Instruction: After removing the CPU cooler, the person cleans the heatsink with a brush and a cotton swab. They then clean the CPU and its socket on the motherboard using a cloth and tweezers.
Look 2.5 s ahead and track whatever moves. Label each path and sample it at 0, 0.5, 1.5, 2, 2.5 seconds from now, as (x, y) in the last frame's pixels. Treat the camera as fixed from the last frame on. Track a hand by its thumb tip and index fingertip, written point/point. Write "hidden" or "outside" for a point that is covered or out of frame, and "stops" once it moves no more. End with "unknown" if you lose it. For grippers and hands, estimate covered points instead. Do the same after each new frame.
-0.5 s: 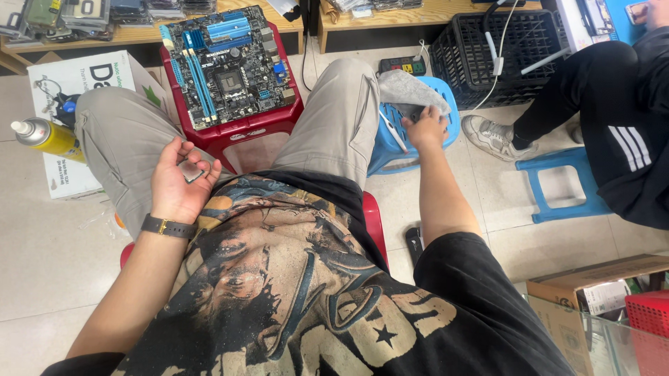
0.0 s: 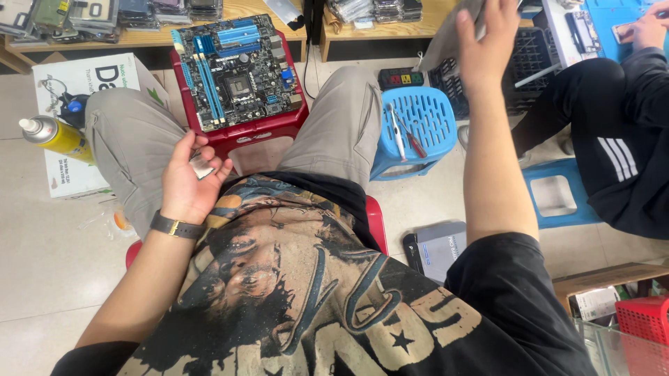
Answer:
grey cloth: (447, 37) (377, 23) (172, 116) (249, 111) (225, 160)
square silver CPU chip: (201, 166) (215, 158) hidden hidden hidden
left hand: (194, 132)/(201, 144) (203, 119)/(224, 126) (159, 103)/(175, 133) (151, 119)/(180, 132) (158, 119)/(193, 96)
right hand: (463, 16)/outside outside (231, 163)/(226, 128) (304, 87)/(303, 97) (216, 156)/(223, 133)

